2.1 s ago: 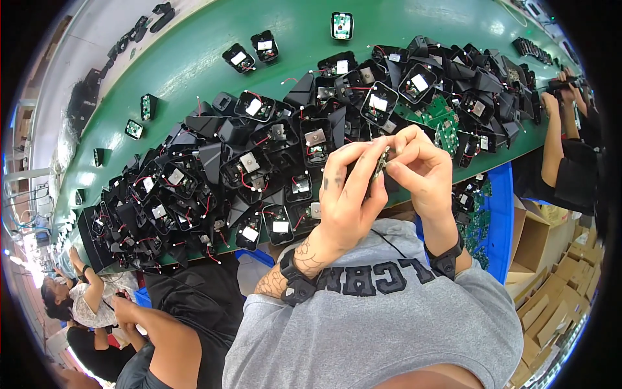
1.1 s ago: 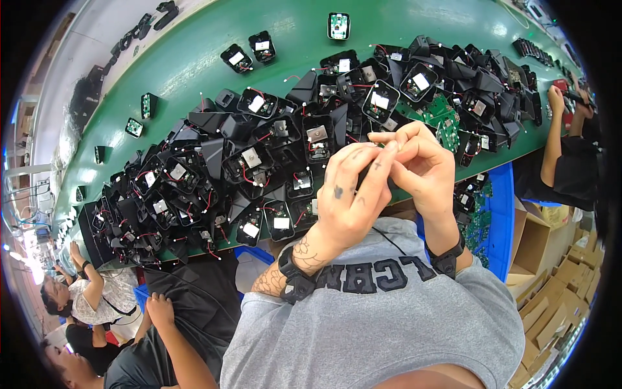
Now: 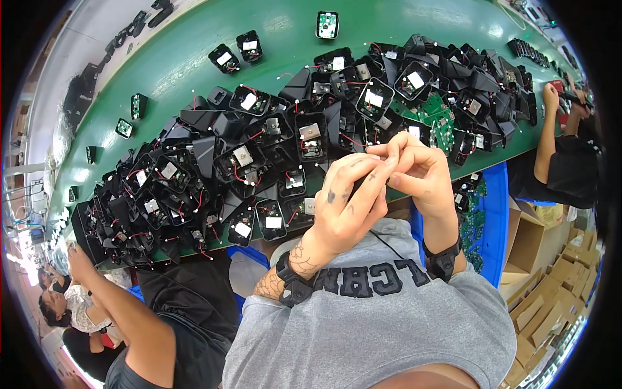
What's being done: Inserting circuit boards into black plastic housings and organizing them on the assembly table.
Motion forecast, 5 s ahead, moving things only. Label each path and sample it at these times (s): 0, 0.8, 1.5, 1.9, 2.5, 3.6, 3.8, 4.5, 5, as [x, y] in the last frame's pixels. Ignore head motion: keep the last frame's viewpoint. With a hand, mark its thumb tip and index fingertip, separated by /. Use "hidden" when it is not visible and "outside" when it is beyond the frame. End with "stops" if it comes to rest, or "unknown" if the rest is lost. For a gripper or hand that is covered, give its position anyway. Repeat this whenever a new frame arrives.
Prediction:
black plastic housing: [360, 187] [356, 192] [355, 193] [354, 197] [345, 176] [351, 179] [351, 180] [361, 176] [363, 165]
green circuit board: [378, 171] [375, 170] [377, 166] [375, 167] [368, 164] [370, 183] [370, 181] [371, 179] [372, 175]
left hand: [375, 183]/[390, 160] [365, 180]/[366, 152] [367, 175]/[370, 158] [364, 180]/[368, 166] [363, 175]/[350, 147] [355, 194]/[358, 148] [357, 190]/[361, 149] [358, 179]/[366, 130] [367, 182]/[350, 130]
right hand: [387, 182]/[397, 181] [380, 180]/[390, 181] [375, 179]/[382, 182] [370, 184]/[380, 165] [371, 183]/[380, 160] [367, 211]/[378, 184] [364, 212]/[378, 184] [365, 205]/[375, 186] [376, 197]/[379, 182]

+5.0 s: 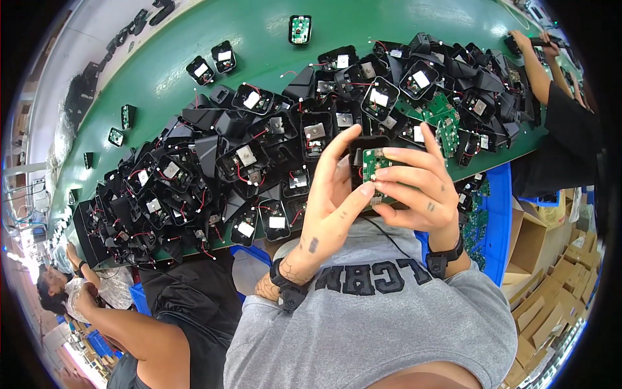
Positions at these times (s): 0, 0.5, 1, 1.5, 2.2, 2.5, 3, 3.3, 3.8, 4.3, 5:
black plastic housing: [367, 165] [379, 165] [381, 156] [362, 102] [370, 25] stops
green circuit board: [376, 175] [380, 171] [377, 161] [361, 104] [370, 24] stops
black plastic housing: [200, 70] [200, 70] [200, 70] [200, 70] [202, 68] [223, 47] [260, 62] [238, 23] [365, 169] [366, 159] [358, 154]
black plastic housing: [224, 57] [224, 57] [224, 57] [224, 57] [220, 62] [237, 45] [280, 68] [264, 75] stops
green circuit board: hidden hidden hidden hidden hidden hidden hidden hidden [466, 138] [408, 187] [383, 178]
left hand: [372, 184]/[355, 130] [374, 185]/[362, 129] [369, 185]/[365, 125] [354, 144]/[317, 75] [234, 58]/[213, 63] [240, 59]/[221, 44] [277, 64]/[270, 58] [226, 15]/[261, 12] [360, 186]/[350, 126] [372, 181]/[350, 120] [370, 160]/[350, 129]
right hand: [381, 198]/[383, 184] [395, 170]/[403, 136] [382, 159]/[377, 124] [366, 103]/[349, 70] [373, 4]/outside [493, 77]/[482, 61] [488, 147]/[483, 139] [451, 145]/[459, 122] [466, 146]/[475, 120] [418, 174]/[417, 155] [398, 196]/[399, 177]

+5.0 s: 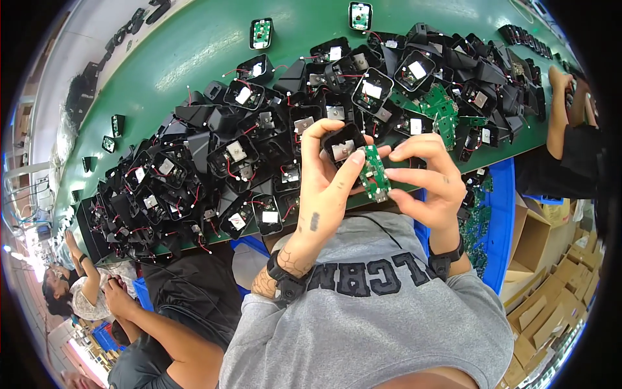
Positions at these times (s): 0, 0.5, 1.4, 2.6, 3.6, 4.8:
black plastic housing: [345, 149] [349, 158] [330, 167] [349, 195] [352, 210] [349, 207]
green circuit board: [374, 173] [380, 175] [356, 155] [370, 152] [371, 172] [366, 178]
left hand: [361, 155]/[339, 122] [371, 163]/[351, 124] [352, 160]/[336, 142] [359, 170]/[355, 159] [359, 179]/[358, 173] [360, 189]/[356, 173]
right hand: [390, 192]/[389, 172] [396, 171]/[395, 166] [371, 167]/[377, 156] [373, 175]/[376, 167] [369, 180]/[381, 182] [370, 187]/[381, 187]

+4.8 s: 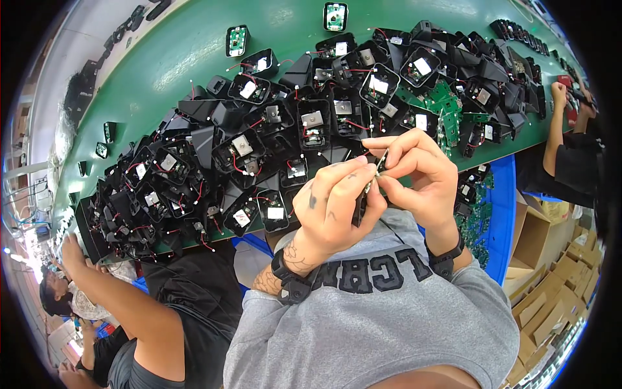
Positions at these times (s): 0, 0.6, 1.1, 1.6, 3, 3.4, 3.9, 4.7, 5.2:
black plastic housing: [359, 201] [357, 197] [346, 179] [357, 170] [359, 169] [367, 159] [369, 153] [378, 157] [375, 160]
green circuit board: [376, 171] [373, 172] [369, 190] [371, 182] [368, 175] [371, 167] [371, 160] [380, 159] [377, 164]
left hand: [369, 183]/[368, 166] [365, 180]/[363, 162] [372, 202]/[361, 158] [363, 191]/[340, 134] [358, 174]/[337, 103] [372, 176]/[352, 123] [370, 178]/[348, 113] [383, 185]/[366, 120] [382, 185]/[361, 118]
right hand: [380, 181]/[391, 181] [376, 179]/[385, 168] [390, 222]/[389, 192] [388, 220]/[388, 191] [372, 205]/[368, 182] [381, 201]/[373, 182] [382, 189]/[378, 157] [390, 165]/[386, 121] [385, 169]/[380, 131]

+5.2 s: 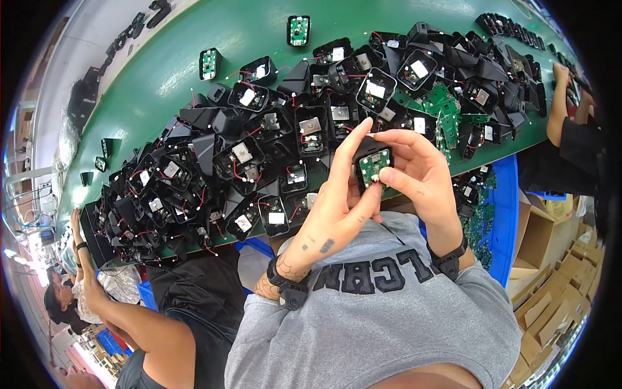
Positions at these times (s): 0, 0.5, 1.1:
black plastic housing: [373, 163] [364, 162] [360, 166]
green circuit board: [375, 167] [364, 165] [358, 169]
left hand: [381, 189]/[359, 122] [368, 179]/[354, 123] [360, 192]/[353, 134]

